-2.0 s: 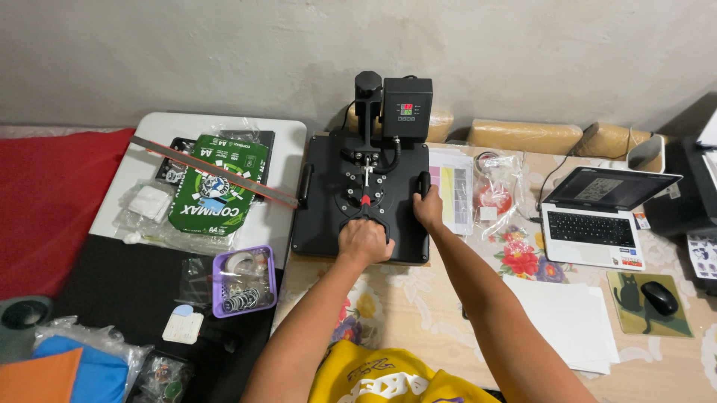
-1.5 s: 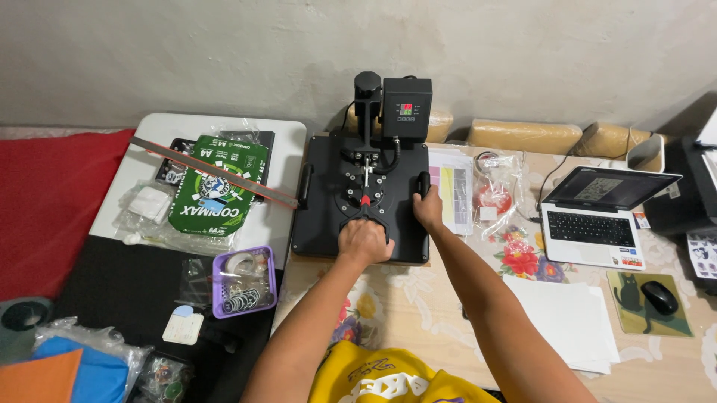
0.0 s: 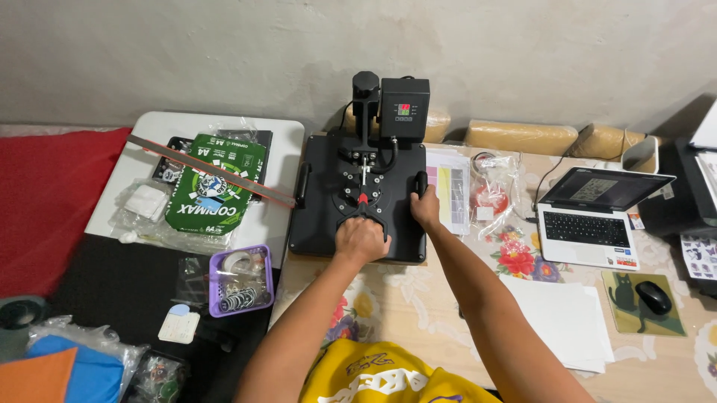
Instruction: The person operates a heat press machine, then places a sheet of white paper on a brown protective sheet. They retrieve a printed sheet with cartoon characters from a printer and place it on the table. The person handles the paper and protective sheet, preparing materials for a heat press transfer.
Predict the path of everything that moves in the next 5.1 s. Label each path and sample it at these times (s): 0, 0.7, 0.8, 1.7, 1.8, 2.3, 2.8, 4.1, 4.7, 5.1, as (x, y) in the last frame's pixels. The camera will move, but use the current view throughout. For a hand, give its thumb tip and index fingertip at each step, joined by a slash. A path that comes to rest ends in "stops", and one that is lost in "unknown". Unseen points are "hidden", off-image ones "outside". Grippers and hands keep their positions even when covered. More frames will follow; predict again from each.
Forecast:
black heat press: (361, 191) (364, 189) (363, 188) (373, 186) (374, 185) (378, 183) (370, 184) (366, 190) (408, 178) (428, 156)
left hand: (385, 236)/(372, 241) (394, 210)/(382, 224) (395, 206)/(382, 222) (395, 79)/(383, 91) (394, 76)/(383, 88) (393, 70)/(382, 84) (396, 70)/(390, 70) (306, 192)/(295, 207) (370, 210)/(367, 216) (426, 209)/(428, 206)
right hand: (414, 192)/(422, 191) (415, 192)/(423, 191) (414, 191)/(423, 190) (415, 189)/(424, 189) (415, 188)/(424, 190) (414, 190)/(424, 191) (414, 189)/(423, 190) (450, 318)/(447, 322) (442, 334)/(438, 338) (450, 350)/(446, 354)

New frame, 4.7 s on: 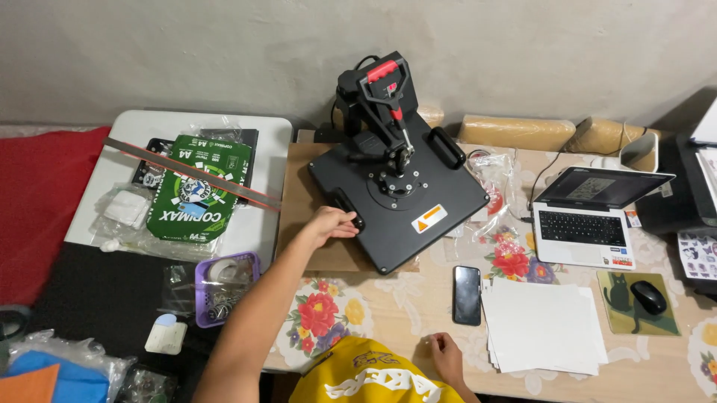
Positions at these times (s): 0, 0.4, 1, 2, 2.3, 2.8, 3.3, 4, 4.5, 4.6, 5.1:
black heat press: (395, 179) (417, 155) (423, 133) (421, 132) (419, 137) (420, 150) (420, 145) stops
brown protective sheet: (311, 207) (311, 207) (311, 207) (311, 207) (311, 207) (311, 207) (311, 207) (311, 207) (311, 207) (311, 207) (331, 248)
left hand: (357, 214)/(354, 219) (415, 210)/(417, 207) (452, 183)/(450, 182) (434, 174)/(437, 180) (430, 176)/(434, 185) (425, 191)/(424, 198) (430, 187)/(429, 194) (429, 194)/(418, 193) (297, 234)/(291, 232) (280, 242)/(275, 243) (280, 257)/(279, 259)
right hand: (433, 337)/(429, 340) (441, 353)/(437, 357) (448, 376)/(446, 383) (451, 382)/(450, 390) (453, 382)/(449, 389) (451, 378)/(449, 385) (450, 377)/(449, 382) (447, 365)/(445, 369) (442, 291)/(441, 292) (439, 277)/(437, 279) (427, 260)/(426, 262)

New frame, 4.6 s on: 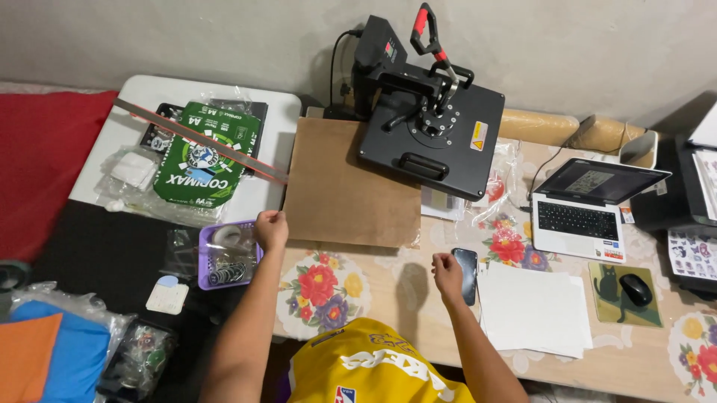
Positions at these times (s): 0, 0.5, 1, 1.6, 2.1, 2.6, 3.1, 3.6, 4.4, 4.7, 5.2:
brown protective sheet: (348, 186) (348, 187) (348, 184) (349, 185) (345, 179) (348, 187) (349, 213) (356, 254) (346, 274) (350, 270) (350, 270)
left hand: (283, 211)/(278, 211) (282, 225)/(280, 228) (283, 230)/(283, 231) (283, 224)/(281, 227) (277, 189)/(276, 189) (280, 216)/(278, 217) (278, 260)/(276, 261) (266, 308)/(268, 308) (274, 273)/(274, 280) (287, 243)/(283, 247) (303, 239)/(301, 239)
right hand: (435, 255)/(434, 256) (425, 238)/(424, 240) (422, 241)/(421, 244) (423, 241)/(422, 244) (434, 217)/(431, 220) (424, 240)/(422, 242) (425, 270)/(423, 273) (434, 318)/(434, 324) (426, 286)/(428, 291) (437, 252)/(431, 253) (424, 261)/(423, 260)

